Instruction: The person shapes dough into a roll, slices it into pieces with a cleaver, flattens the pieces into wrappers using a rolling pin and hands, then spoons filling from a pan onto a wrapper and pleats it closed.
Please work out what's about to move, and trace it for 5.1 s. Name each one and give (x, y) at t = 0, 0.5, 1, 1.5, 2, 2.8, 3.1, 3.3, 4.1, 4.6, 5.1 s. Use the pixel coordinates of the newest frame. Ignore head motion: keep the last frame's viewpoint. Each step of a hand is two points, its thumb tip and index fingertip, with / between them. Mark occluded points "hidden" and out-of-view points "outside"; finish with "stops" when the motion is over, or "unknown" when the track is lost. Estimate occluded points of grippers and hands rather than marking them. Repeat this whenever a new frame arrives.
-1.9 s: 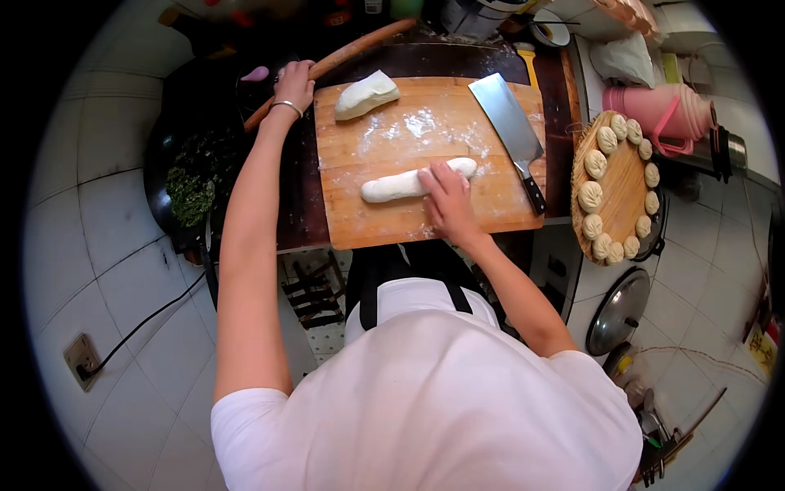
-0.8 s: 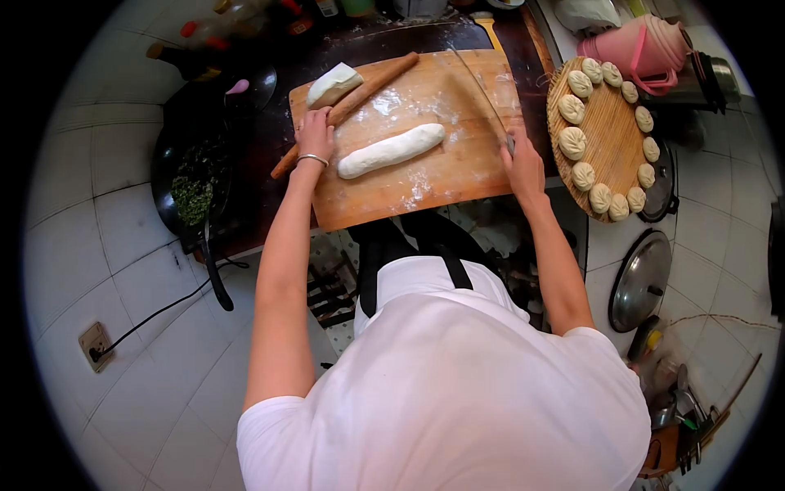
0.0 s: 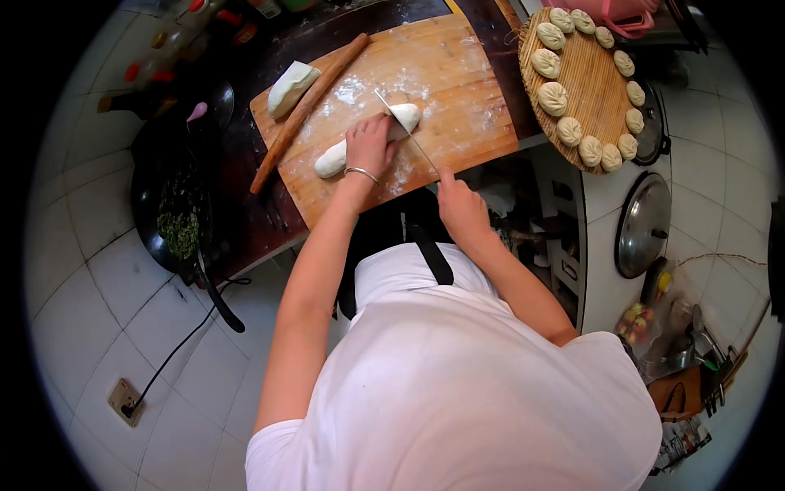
cleaver with black handle: (411, 137) (398, 131) (386, 127) (378, 132) (379, 138) (353, 135) (355, 139) (346, 166) (342, 168) (334, 176) (326, 185)
roll of dough: (365, 140) (346, 130) (340, 137) (349, 150) (345, 157) (324, 146) (340, 163) (339, 168) (318, 164) (312, 173) (327, 189)
left hand: (391, 142)/(389, 118) (362, 115)/(354, 105) (359, 119)/(352, 109) (366, 154)/(363, 133) (363, 158)/(362, 137) (339, 142)/(333, 131) (351, 174)/(346, 155) (352, 180)/(343, 160) (319, 163)/(311, 154) (321, 172)/(314, 162) (333, 202)/(321, 187)
right hand: (442, 186)/(447, 181) (433, 178)/(438, 173) (431, 169)/(432, 161) (418, 169)/(423, 164) (409, 176)/(416, 175) (394, 169)/(399, 165) (389, 175)/(397, 170) (381, 202)/(391, 195) (377, 206)/(384, 202) (373, 208)/(378, 203) (364, 219)/(374, 214)

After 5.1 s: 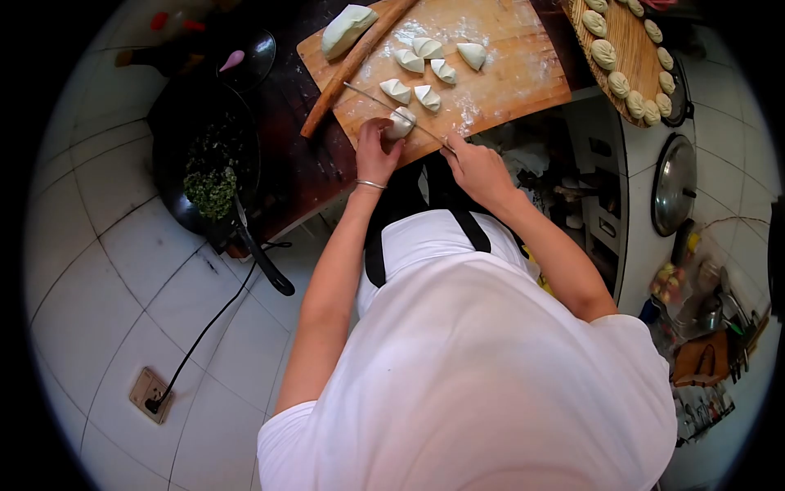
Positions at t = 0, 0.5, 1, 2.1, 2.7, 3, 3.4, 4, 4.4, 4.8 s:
cleaver with black handle: (400, 118) (407, 135) (409, 108) (497, 16) stops
roll of dough: (395, 126) (392, 133) (377, 141) (338, 39) (329, 37) (332, 44) stops
left hand: (401, 140)/(389, 124) (403, 143)/(388, 129) (385, 149)/(369, 132) (351, 43)/(321, 36) (335, 45)/(318, 29) (332, 83)/(310, 71) (350, 161)/(346, 153) (354, 152)/(354, 145) (360, 158)/(359, 152) (390, 138)/(372, 124)
right hand: (447, 151)/(456, 147) (448, 167)/(458, 164) (456, 149)/(458, 138) (523, 62)/(511, 38) (455, 80)/(449, 67) outside unknown

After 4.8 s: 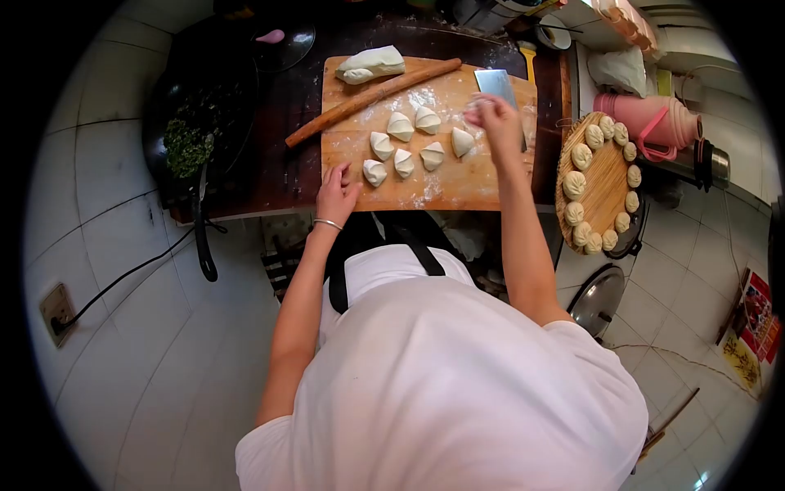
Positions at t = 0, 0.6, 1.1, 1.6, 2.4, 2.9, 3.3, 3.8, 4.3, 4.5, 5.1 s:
small dough piece: (461, 142) (453, 145) (477, 135) stops
small dough piece: (404, 163) (404, 163) (434, 142) (415, 159) (426, 180) (430, 177) (438, 180) (434, 176) (414, 171) (421, 182) (382, 160)
small dough piece: (381, 145) (381, 145) (407, 132) (406, 148) stops
small dough piece: (374, 172) (373, 164) (394, 140) (387, 152) (385, 168) (381, 163) (377, 160) (378, 163) (378, 161) (368, 167) (349, 162)
left hand: (357, 183)/(348, 164) (377, 172)/(372, 151) (395, 152)/(394, 131) (392, 162)/(388, 136) (388, 177)/(392, 155) (386, 170)/(383, 151) (383, 171)/(377, 147) (383, 173)/(378, 147) (383, 173)/(379, 146) (387, 185)/(384, 152) (356, 174)/(353, 148)
right hand: (474, 103)/(468, 99) (447, 144)/(445, 128) (431, 160)/(426, 146) (416, 172)/(418, 151) (425, 192)/(430, 168) (425, 187)/(436, 168) (437, 194)/(450, 172) (431, 191)/(442, 171) (411, 188)/(410, 165) (405, 197)/(414, 168) (393, 174)/(398, 149)

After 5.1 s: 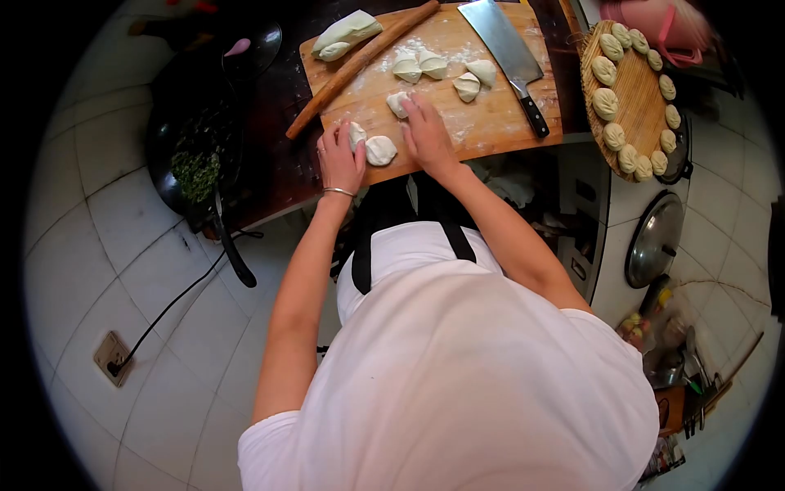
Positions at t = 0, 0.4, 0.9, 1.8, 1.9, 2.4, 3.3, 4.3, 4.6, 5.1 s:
small dough piece: (407, 68) (407, 68) (407, 68) (412, 77) (413, 76) (395, 74) (385, 72) (389, 64) (394, 68) (400, 68)
small dough piece: (400, 104) (473, 122) (470, 138) (446, 125) (444, 125) (426, 118) stops
small dough piece: (355, 135) (349, 132) (352, 108) stops
left hand: (364, 145)/(352, 120) (394, 154)/(382, 122) (413, 104)/(404, 76) (409, 95)/(411, 66) (409, 92)/(404, 61) (401, 92)/(390, 58) (393, 92)/(383, 58) (406, 79)/(388, 55) (404, 88)/(388, 63) (407, 101)/(402, 70)
right hand: (400, 134)/(396, 107) (463, 132)/(457, 117) (466, 152)/(475, 124) (445, 137)/(445, 113) (445, 138)/(445, 113) (433, 86)/(427, 64) (431, 81)/(441, 54) (425, 69)/(413, 52) (427, 79)/(415, 59) (415, 93)/(422, 63)

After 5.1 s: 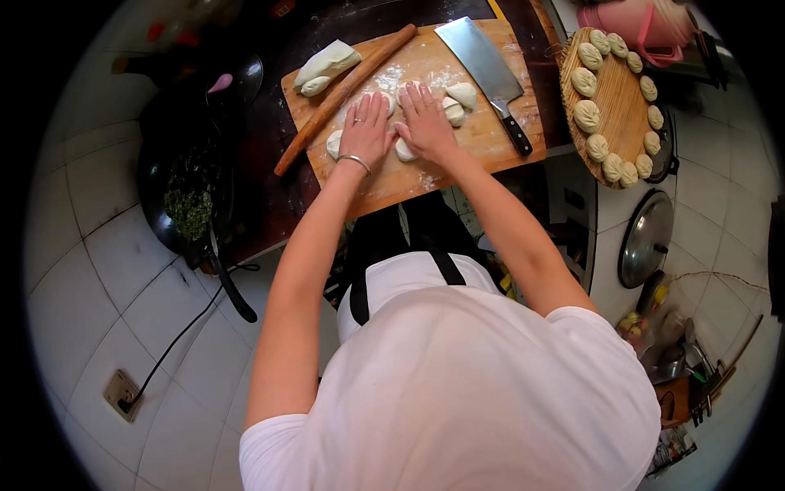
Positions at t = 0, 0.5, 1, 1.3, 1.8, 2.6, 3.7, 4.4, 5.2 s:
small dough piece: (462, 93) (462, 93) (462, 93) (462, 93) (462, 93) (462, 93) (439, 82) (439, 91) (434, 65)
small dough piece: (413, 98) (408, 119) (385, 128) (383, 131) (383, 131) (383, 131) (383, 131) (383, 131) (399, 86)
small dough piece: (453, 112) (444, 113) (409, 84) (418, 99) (415, 108) (404, 101) (402, 95) (394, 76) (394, 76)
small dough piece: (380, 106) (359, 144) (359, 144) (359, 144) (359, 144) (359, 144) (359, 144) (359, 144) (377, 107)
small dough piece: (378, 162) (378, 162) (378, 162) (378, 162) (378, 162) (378, 162) (378, 162) (378, 162) (394, 128)
small dough piece: (406, 149) (406, 149) (406, 149) (406, 149) (406, 149) (406, 149) (406, 149) (406, 149) (421, 111)
small dough piece: (336, 145) (336, 145) (336, 145) (336, 145) (336, 145) (336, 145) (336, 145) (331, 158) (358, 118)
left hand: (390, 131)/(383, 101) (409, 125)/(409, 101) (387, 142)/(378, 118) (377, 138)/(369, 119) (404, 117)/(403, 109) (389, 105)/(391, 88) (397, 109)/(389, 83) (365, 155)/(339, 135) (382, 137)/(352, 106)
right hand: (398, 124)/(402, 92) (429, 122)/(427, 104) (402, 93)/(405, 74) (418, 106)/(411, 85) (428, 112)/(428, 95) (407, 113)/(406, 89) (438, 93)/(451, 72) (422, 111)/(428, 80) (406, 115)/(402, 86)

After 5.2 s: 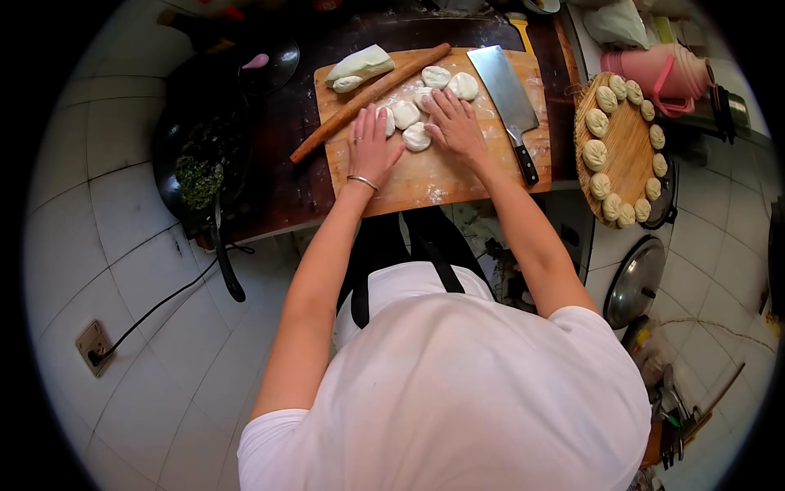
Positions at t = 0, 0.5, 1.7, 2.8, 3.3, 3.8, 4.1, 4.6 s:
wooden rolling pin: (368, 97) (371, 106) (429, 188) (432, 179) (416, 172) (422, 179) (415, 175) (430, 198)
small dough piece: (416, 136) (415, 137) (415, 166) (399, 171) (399, 170) (391, 172) (391, 179) (355, 141)
left hand: (401, 144)/(379, 110) (335, 156)/(329, 134) (412, 170)/(411, 160) (389, 170)/(387, 165) (391, 165)/(382, 159) (385, 168)/(375, 163) (387, 180)/(377, 170) (358, 109)/(354, 99)
right hand: (427, 128)/(429, 99) (488, 142)/(505, 120) (435, 185)/(440, 168) (413, 148)/(427, 119) (401, 136)/(413, 106) (404, 155)/(414, 126) (397, 149)/(408, 120) (438, 178)/(443, 157)

